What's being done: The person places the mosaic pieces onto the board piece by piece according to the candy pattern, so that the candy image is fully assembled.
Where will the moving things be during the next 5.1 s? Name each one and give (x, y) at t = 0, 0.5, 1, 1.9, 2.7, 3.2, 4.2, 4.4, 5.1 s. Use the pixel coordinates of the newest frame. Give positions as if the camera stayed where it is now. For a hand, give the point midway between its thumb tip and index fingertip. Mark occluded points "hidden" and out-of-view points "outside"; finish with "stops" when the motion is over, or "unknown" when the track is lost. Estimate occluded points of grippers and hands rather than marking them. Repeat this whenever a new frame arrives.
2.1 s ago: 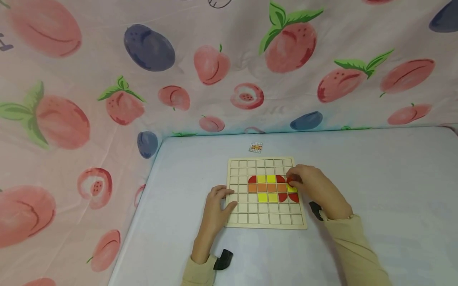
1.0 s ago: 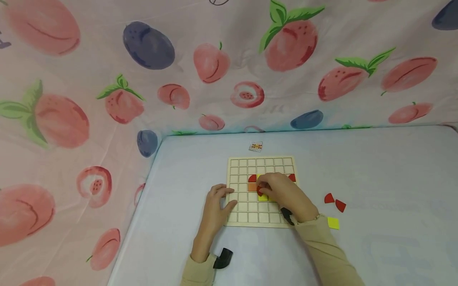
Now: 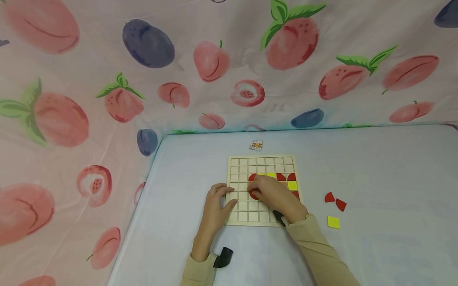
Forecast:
right hand: (251, 193) (250, 196) (252, 194) (280, 189) (309, 191) (321, 195) (328, 200) stops

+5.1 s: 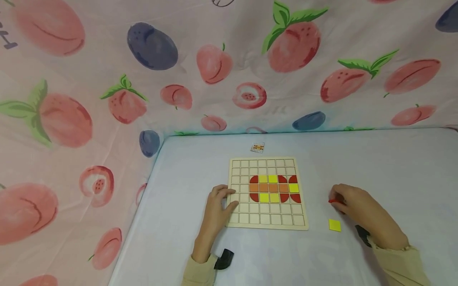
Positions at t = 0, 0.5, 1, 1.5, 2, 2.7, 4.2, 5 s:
red quarter-circle mosaic piece: (333, 200) (321, 192) (312, 187) (304, 186) (290, 183) (272, 180) (247, 178) (244, 179)
right hand: (331, 205) (315, 197) (306, 189) (299, 191) (285, 189) (268, 182) (245, 175) (243, 178)

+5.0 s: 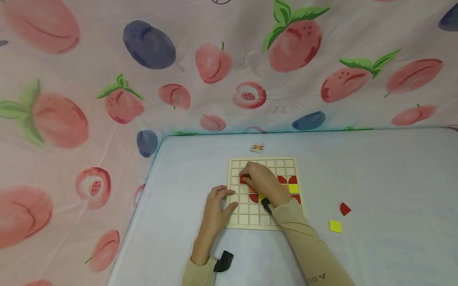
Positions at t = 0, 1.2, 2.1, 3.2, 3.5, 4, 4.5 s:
right hand: (243, 178) (244, 180) (262, 180) (292, 185) (302, 186) (317, 189) (326, 195)

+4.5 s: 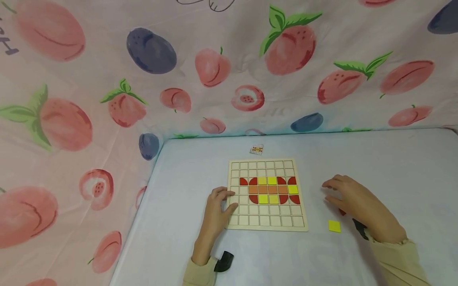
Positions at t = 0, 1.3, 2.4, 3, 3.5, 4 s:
red quarter-circle mosaic piece: (343, 212) (342, 207) (331, 200) (311, 191) (299, 186) (292, 184)
right hand: (324, 195) (338, 207) (324, 206) (308, 198) (294, 190) (288, 187)

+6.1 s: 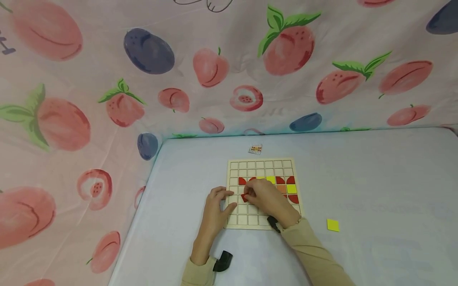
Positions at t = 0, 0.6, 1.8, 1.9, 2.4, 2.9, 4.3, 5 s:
right hand: (246, 197) (244, 198) (242, 200) (242, 200) (248, 201) (259, 200) (302, 206) (321, 213)

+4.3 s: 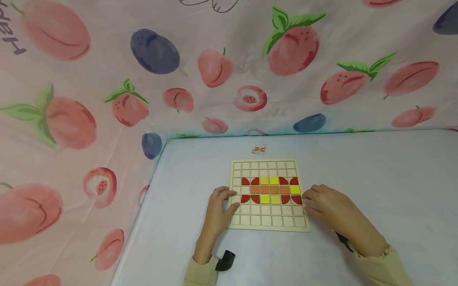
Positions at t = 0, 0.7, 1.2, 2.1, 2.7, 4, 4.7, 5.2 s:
yellow square mosaic piece: (336, 227) (336, 227) (335, 223) (337, 223) (333, 222) (288, 197) (262, 192) (251, 190)
right hand: (305, 206) (325, 214) (329, 224) (331, 226) (329, 226) (287, 200) (260, 194) (250, 190)

